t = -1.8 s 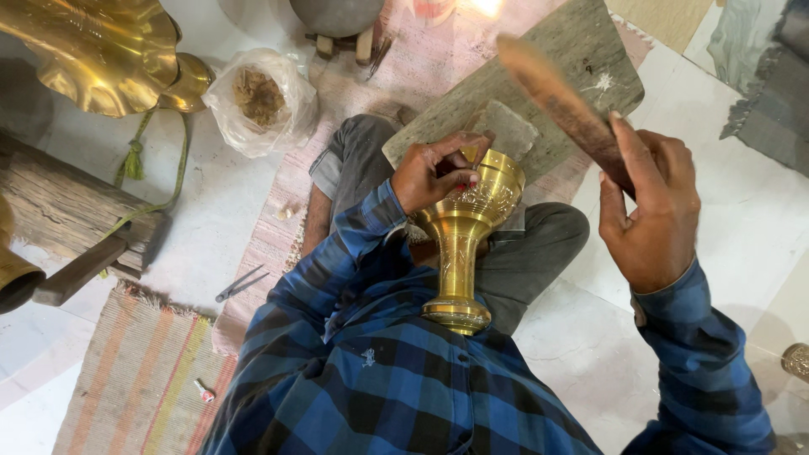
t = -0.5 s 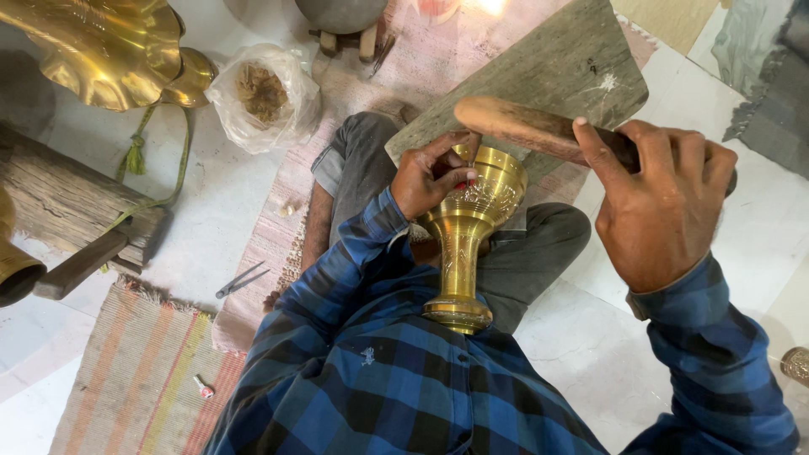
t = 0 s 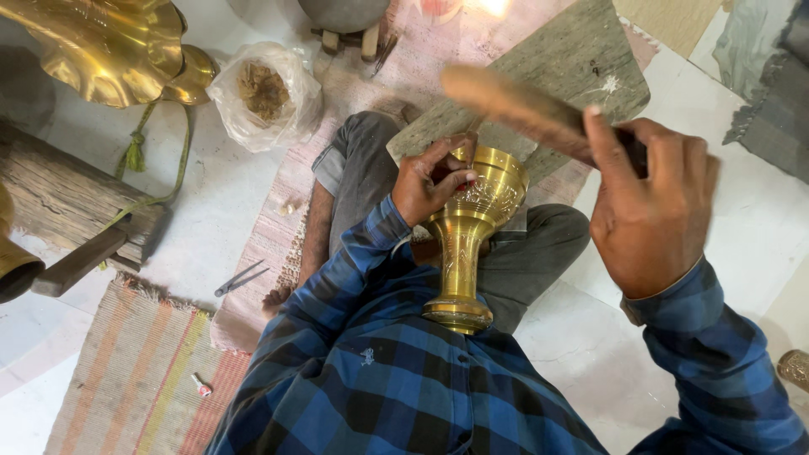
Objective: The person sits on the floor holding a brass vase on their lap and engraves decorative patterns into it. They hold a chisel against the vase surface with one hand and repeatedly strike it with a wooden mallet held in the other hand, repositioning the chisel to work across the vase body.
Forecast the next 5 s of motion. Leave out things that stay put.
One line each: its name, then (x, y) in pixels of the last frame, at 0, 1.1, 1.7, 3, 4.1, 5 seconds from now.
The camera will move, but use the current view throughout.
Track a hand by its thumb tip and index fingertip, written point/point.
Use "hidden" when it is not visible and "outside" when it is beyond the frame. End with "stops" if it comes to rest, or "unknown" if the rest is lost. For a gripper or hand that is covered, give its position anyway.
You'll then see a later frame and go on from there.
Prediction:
wooden mallet stick: (562, 124) (573, 144) (536, 129) (561, 161) (517, 243) (547, 253)
small engraving chisel: (469, 155) (465, 159) (462, 161) (469, 134) (383, 134) (414, 112)
left hand: (470, 176)/(469, 136) (469, 177)/(459, 140) (466, 176)/(457, 143) (471, 156)/(469, 113) (393, 135)/(377, 122) (429, 131)/(418, 102)
right hand: (619, 172)/(598, 112) (603, 166)/(563, 132) (590, 167)/(558, 117) (595, 201)/(595, 160) (486, 286)/(487, 269) (524, 267)/(527, 261)

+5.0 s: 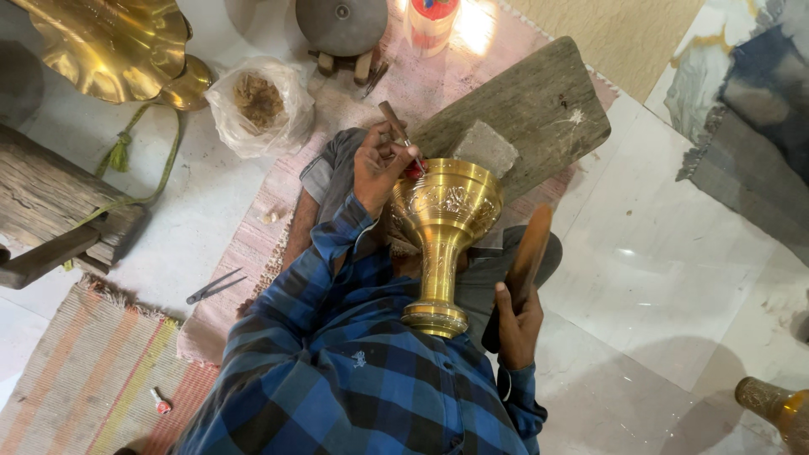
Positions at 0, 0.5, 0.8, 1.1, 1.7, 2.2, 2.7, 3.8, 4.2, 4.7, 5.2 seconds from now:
wooden mallet stick: (522, 272) (499, 255) (511, 257) (500, 257) (505, 256) (467, 293) (485, 290) (526, 218) (600, 152) (578, 149) (599, 147)
small engraving chisel: (401, 133) (429, 141) (426, 139) (431, 144) (443, 151) (415, 235) (412, 249) (473, 175) (478, 170) (482, 167) (484, 168)
left hand: (414, 150)/(405, 124) (433, 160)/(429, 131) (431, 157)/(430, 129) (434, 164)/(434, 134) (445, 170)/(444, 134) (426, 244)/(420, 222) (424, 261)/(414, 237) (467, 197)/(481, 155) (468, 193)/(485, 147) (474, 191)/(494, 143) (473, 191)/(499, 145)
right hand: (500, 285)/(503, 280) (491, 289)/(515, 260) (494, 287)/(524, 261) (488, 288)/(511, 264) (483, 291)/(510, 269) (438, 343)/(450, 304) (435, 329)/(459, 304) (545, 259)/(556, 219) (590, 210)/(615, 160) (586, 194)/(604, 146) (586, 190)/(612, 147)

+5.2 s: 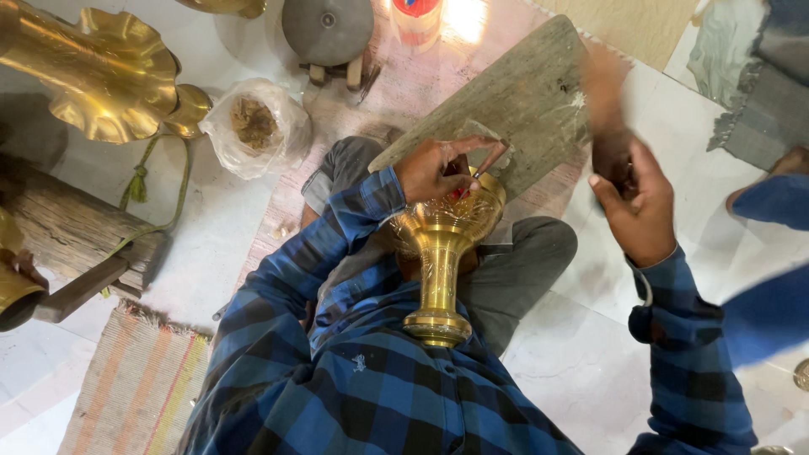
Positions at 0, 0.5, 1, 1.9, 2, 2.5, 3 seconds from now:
wooden mallet stick: (608, 129) (563, 160) (554, 161) (564, 125) (579, 97) (561, 159) (561, 121)
small engraving chisel: (487, 163) (484, 164) (454, 163) (458, 156) (458, 154) (448, 168) (449, 166)
left hand: (477, 187)/(500, 137) (476, 187)/(499, 139) (459, 182)/(452, 140) (461, 178)/(459, 133) (459, 179)/(458, 131) (457, 187)/(448, 144) (457, 185)/(442, 140)
right hand: (598, 176)/(622, 128) (601, 202)/(592, 154) (594, 190)/(567, 149) (612, 147)/(570, 100) (593, 155)/(601, 88) (601, 187)/(567, 149) (603, 136)/(559, 101)

